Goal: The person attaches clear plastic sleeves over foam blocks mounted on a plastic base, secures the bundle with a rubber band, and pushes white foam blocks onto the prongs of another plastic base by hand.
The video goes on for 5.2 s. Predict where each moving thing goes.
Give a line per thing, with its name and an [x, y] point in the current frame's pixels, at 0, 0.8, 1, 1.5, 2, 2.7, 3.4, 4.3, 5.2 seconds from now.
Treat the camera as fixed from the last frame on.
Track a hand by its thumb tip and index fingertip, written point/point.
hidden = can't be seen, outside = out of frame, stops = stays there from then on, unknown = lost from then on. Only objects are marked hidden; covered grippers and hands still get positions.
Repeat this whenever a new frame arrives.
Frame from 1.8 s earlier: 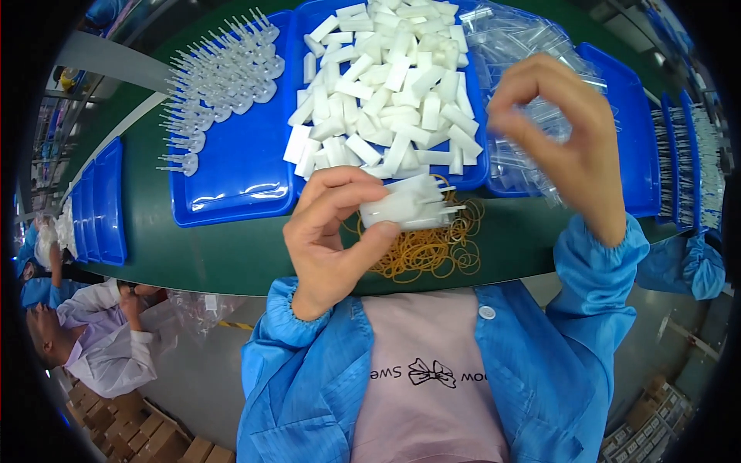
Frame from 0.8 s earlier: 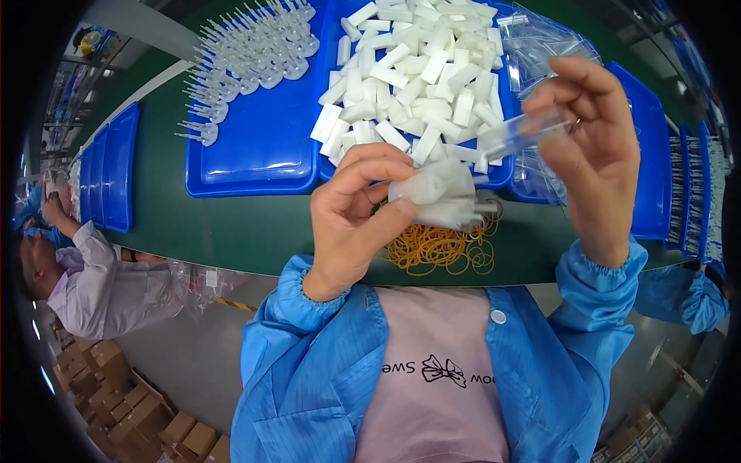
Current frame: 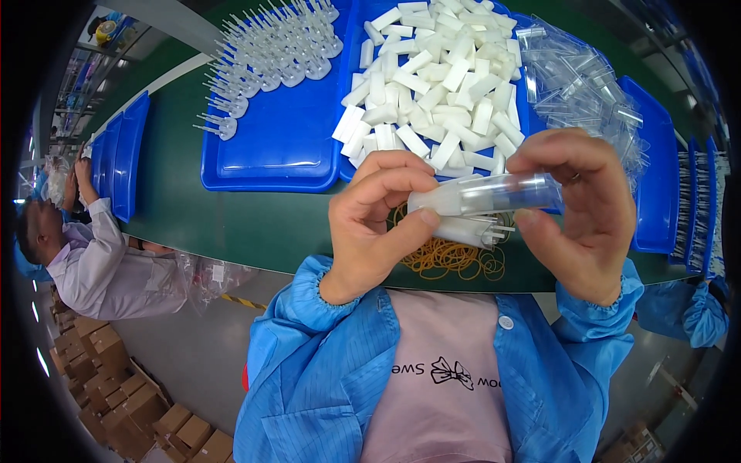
plastic base with white foam blocks: [454, 213] [443, 202] [440, 193] [438, 220] [433, 215] [455, 193] [468, 206] [476, 203] [461, 195]
clear plastic sleeve: [509, 193] [496, 195] [492, 191] [479, 196] [474, 196] [501, 190] [485, 220] [480, 221] hidden
left hand: [433, 218]/[435, 185] [433, 215]/[433, 191] [428, 212]/[433, 195] [428, 218]/[429, 195] [426, 210]/[426, 188] [415, 211]/[401, 153] [440, 236]/[432, 186] [445, 230]/[439, 183] [442, 216]/[436, 164]
right hand: [529, 215]/[529, 159] [514, 196]/[513, 171] [513, 192]/[507, 173] [509, 213]/[508, 201] [501, 208]/[498, 196] [521, 207]/[527, 168] [517, 224]/[527, 209] [506, 226]/[520, 211] [583, 125]/[582, 118]

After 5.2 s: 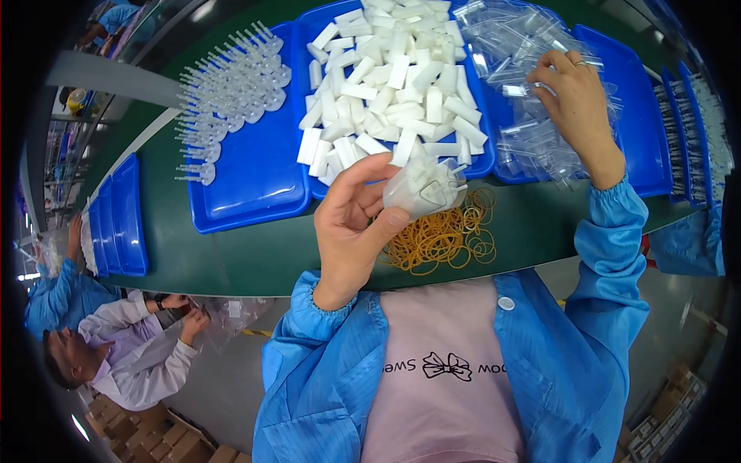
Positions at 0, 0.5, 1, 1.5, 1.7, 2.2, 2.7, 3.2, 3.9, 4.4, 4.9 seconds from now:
plastic base with white foam blocks: [421, 189] [419, 188] [414, 191] [409, 192] [413, 195] [402, 193] [404, 195] [407, 186] [433, 186] [448, 187] [448, 185]
clear plastic sleeve: hidden [498, 69] [484, 160] [485, 175] [494, 176] [445, 197] [459, 178] [450, 172] [493, 177] [459, 205] [458, 203]
left hand: [406, 213]/[391, 164] [409, 212]/[395, 174] [414, 221]/[394, 185] [419, 226]/[385, 187] [426, 236]/[381, 185] [415, 225]/[390, 194] [415, 222]/[398, 195] [411, 205]/[404, 182] [412, 230]/[385, 166] [426, 234]/[402, 175] [429, 232]/[405, 172]
right hand: [542, 85]/[538, 78] [524, 94]/[507, 69] [500, 175]/[506, 107] [487, 174]/[508, 105] [499, 174]/[527, 100] [437, 207]/[477, 162] [449, 178]/[478, 144] [461, 168]/[476, 146] [513, 174]/[515, 152] [488, 209]/[493, 184] [488, 201]/[488, 180]

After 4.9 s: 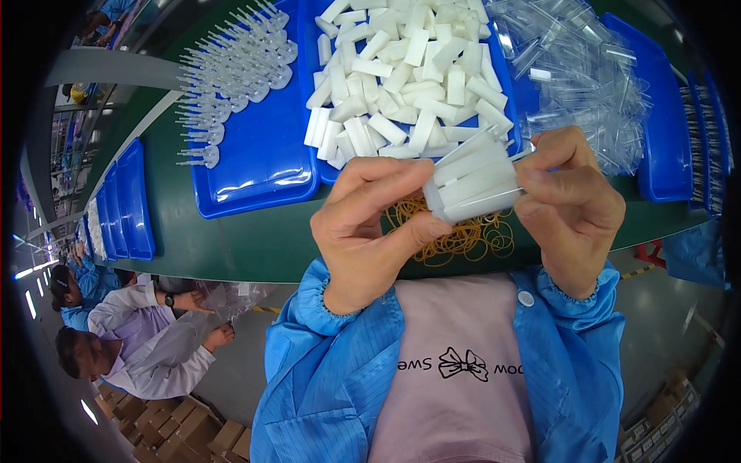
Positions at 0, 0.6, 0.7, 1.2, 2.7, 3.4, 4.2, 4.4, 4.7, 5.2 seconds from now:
plastic base with white foam blocks: [472, 181] [432, 171] [425, 166] [428, 173] [449, 205] [432, 213] [434, 196] [437, 188] [440, 193] [455, 214]
clear plastic sleeve: hidden hidden hidden [524, 56] [457, 191] [459, 194] [473, 196] [482, 195] [468, 209] hidden
left hand: [448, 229]/[424, 163] [421, 214]/[393, 148] [413, 210]/[381, 143] [432, 212]/[386, 137] [428, 236]/[417, 185] [420, 223]/[409, 193] [412, 238]/[364, 149] [417, 227]/[387, 154] [418, 249]/[375, 180] [459, 263]/[419, 162]
right hand: [515, 201]/[518, 180] [545, 103]/[552, 81] [541, 75]/[547, 66] [542, 64]/[536, 36] [492, 191]/[463, 157] [486, 201]/[480, 157] [502, 215]/[508, 160] [511, 204]/[525, 170] [500, 213]/[518, 192] [476, 242]/[478, 217]

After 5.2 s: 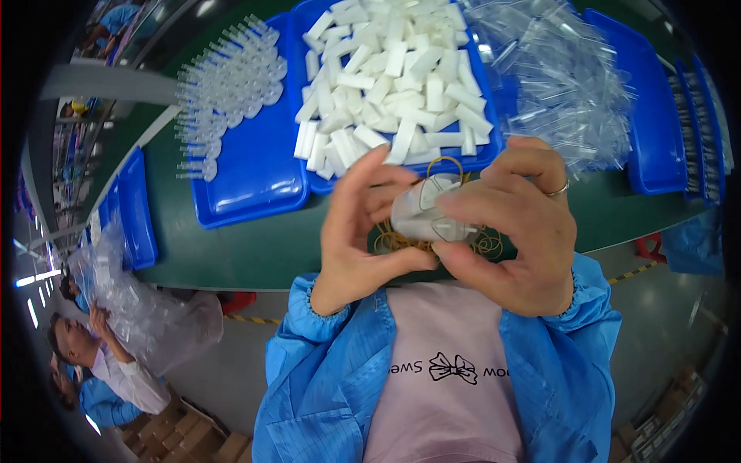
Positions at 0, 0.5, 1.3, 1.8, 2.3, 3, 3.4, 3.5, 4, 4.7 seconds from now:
plastic base with white foam blocks: [428, 211] [317, 248] [321, 252] [318, 253] [275, 261] [332, 253] [357, 209] [334, 219] [292, 260] [421, 244]
yellow rubber band: hidden hidden hidden hidden hidden [333, 224] [320, 228] [318, 259] [400, 248] hidden
left hand: [438, 260]/[394, 163] [349, 249]/[327, 224] [349, 258]/[307, 212] [343, 258]/[321, 228] [314, 264]/[279, 214] [364, 263]/[355, 244] [371, 238]/[364, 211] [368, 242]/[354, 216] [258, 300]/[316, 218] [397, 247]/[405, 143]
right hand: [451, 237]/[445, 209] [377, 232]/[350, 194] [260, 310]/[246, 277] [251, 331]/[246, 309] [366, 202]/[365, 196] [341, 215]/[348, 217] [344, 281]/[326, 272] [365, 287]/[342, 279] [518, 297]/[494, 278] [420, 247]/[400, 220]

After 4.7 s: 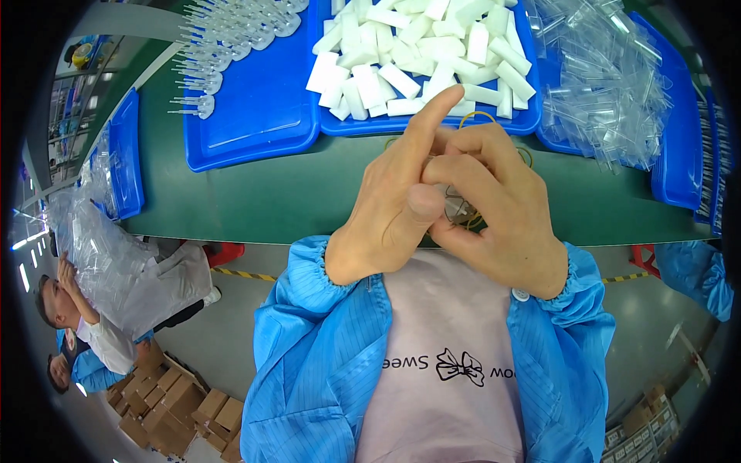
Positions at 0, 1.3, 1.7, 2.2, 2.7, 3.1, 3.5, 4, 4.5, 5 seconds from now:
plastic base with white foam blocks: [456, 206] [442, 172] [469, 147] [466, 144] [450, 156] [451, 184] [457, 185] [451, 154] [440, 150] [439, 155]
yellow rubber band: hidden [440, 178] [465, 149] [462, 143] [451, 167] [451, 204] [457, 211] [447, 185] [436, 191] [437, 194]
left hand: [442, 204]/[447, 90] [451, 236]/[352, 66] [471, 231]/[407, 81] [466, 224]/[401, 77] [445, 224]/[417, 75] [436, 269]/[416, 99] [441, 269]/[432, 114] [428, 237]/[403, 79] [415, 153]/[422, 94] [426, 157]/[437, 100]
right hand: [446, 211]/[434, 175] [467, 246]/[473, 109] [491, 210]/[516, 73] [485, 209]/[499, 85] [469, 222]/[499, 88] [462, 254]/[494, 119] [460, 239]/[483, 164] [458, 231]/[500, 115] [447, 226]/[472, 121] [440, 226]/[451, 122]

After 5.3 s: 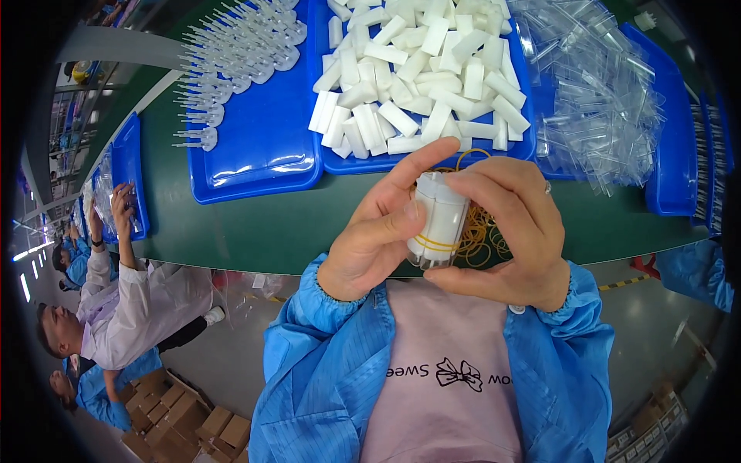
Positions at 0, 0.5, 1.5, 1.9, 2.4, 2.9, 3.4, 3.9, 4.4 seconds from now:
plastic base with white foam blocks: [438, 220] [440, 217] [432, 209] [523, 147] outside hidden hidden hidden hidden
yellow rubber band: [435, 244] [437, 237] [440, 218] [526, 135] outside hidden hidden hidden hidden
left hand: [420, 206]/[449, 146] [399, 188]/[451, 147] [411, 215]/[411, 129] [427, 222]/[396, 135] [261, 171]/[253, 156] [273, 140]/[265, 116] [247, 98]/[256, 73] [256, 99]/[264, 85] [250, 75]/[244, 63]
right hand: [447, 264]/[454, 180] [444, 275]/[463, 168] [445, 285]/[472, 163] [521, 181]/[548, 95] outside outside [558, 26]/[547, 17] outside outside

